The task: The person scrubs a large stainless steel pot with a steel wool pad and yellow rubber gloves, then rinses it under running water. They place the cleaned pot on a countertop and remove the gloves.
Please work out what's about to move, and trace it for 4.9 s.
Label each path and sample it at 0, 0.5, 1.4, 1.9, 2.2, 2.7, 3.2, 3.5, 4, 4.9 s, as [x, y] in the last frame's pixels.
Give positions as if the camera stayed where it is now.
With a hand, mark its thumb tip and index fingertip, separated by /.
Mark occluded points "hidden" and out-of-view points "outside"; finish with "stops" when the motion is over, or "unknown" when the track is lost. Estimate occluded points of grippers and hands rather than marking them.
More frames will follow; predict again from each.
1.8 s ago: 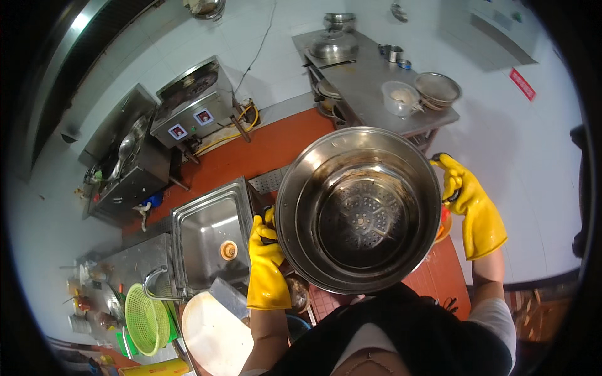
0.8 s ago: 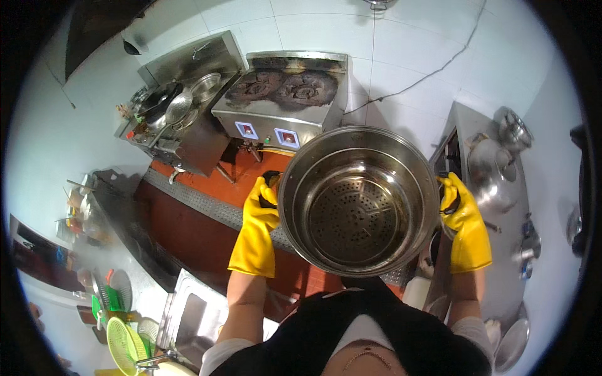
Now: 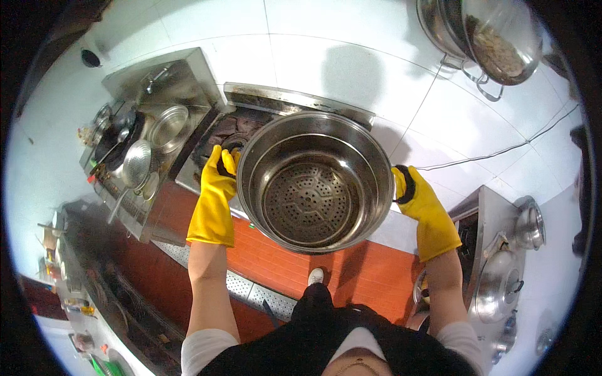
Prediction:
large stainless steel steamer pot: [315, 182] [298, 164] [272, 144] stops
domed steel lid with glass center: [499, 287] [499, 287] [499, 287] [498, 280] [518, 274] [524, 328] [522, 318] [523, 313] [526, 313] [526, 309]
left hand: [215, 147]/[226, 150] [212, 138]/[227, 136] [355, 179]/[320, 152] [433, 187]/[430, 171] [484, 219]/[480, 209] [525, 282]/[523, 278] [524, 289]/[539, 264] [525, 282]/[536, 258] [533, 253]/[533, 251] [492, 237]/[489, 228]
right hand: [401, 175]/[396, 167] [391, 160]/[378, 161] [490, 300]/[486, 301] [512, 272]/[510, 274] [528, 300]/[527, 297] [498, 340]/[497, 336] [485, 347]/[483, 344] [485, 346]/[483, 343] [486, 356]/[484, 355] [528, 326]/[526, 326]

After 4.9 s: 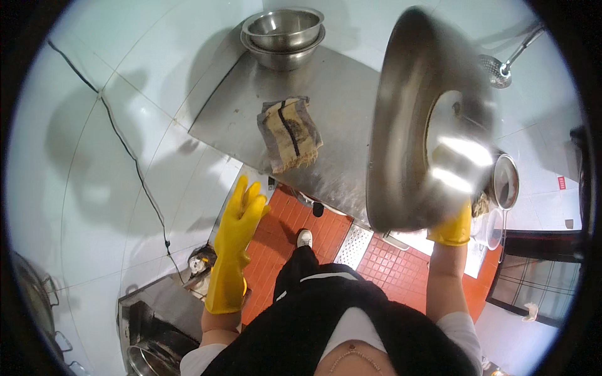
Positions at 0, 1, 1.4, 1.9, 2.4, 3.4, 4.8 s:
domed steel lid with glass center: [433, 127] [350, 151] [350, 151] hidden hidden hidden hidden
left hand: [258, 198]/[245, 180] [318, 227]/[308, 187] [437, 250]/[440, 221] [515, 255]/[511, 264] [521, 282]/[517, 286] [517, 322]/[513, 321] outside
right hand: [466, 141]/[463, 139] [435, 202]/[425, 191] [484, 339]/[488, 319] [495, 348]/[503, 337] outside [495, 375]/outside outside

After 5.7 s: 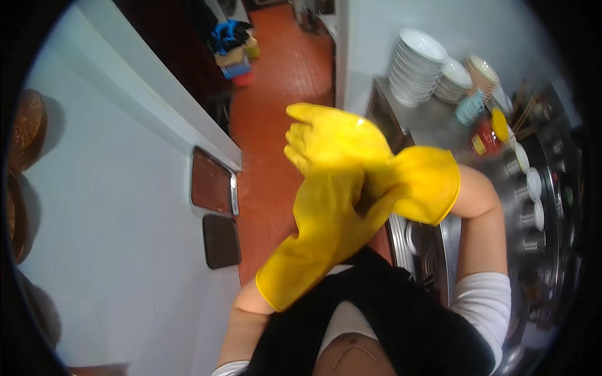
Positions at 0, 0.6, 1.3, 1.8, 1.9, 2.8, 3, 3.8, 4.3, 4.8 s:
left hand: [391, 195]/[375, 174] [281, 22]/[270, 21] outside outside outside outside outside outside outside outside
right hand: [312, 153]/[283, 137] [272, 35]/[256, 32] outside outside outside outside outside outside outside outside

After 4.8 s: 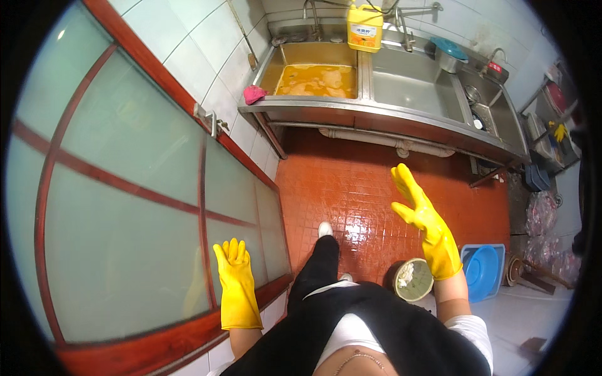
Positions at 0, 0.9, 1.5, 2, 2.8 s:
pale green plastic waste basket: [412, 280] [412, 280] [412, 280] [411, 241] [376, 162]
left hand: [215, 247]/[227, 241] [373, 102]/[372, 84] [381, 107]/[386, 86] [387, 114]/[397, 92] [316, 91]/[307, 93]
right hand: [407, 215]/[404, 170] [427, 194]/[421, 199] [390, 281]/[387, 274] [380, 258]/[378, 259] [364, 185]/[358, 187]

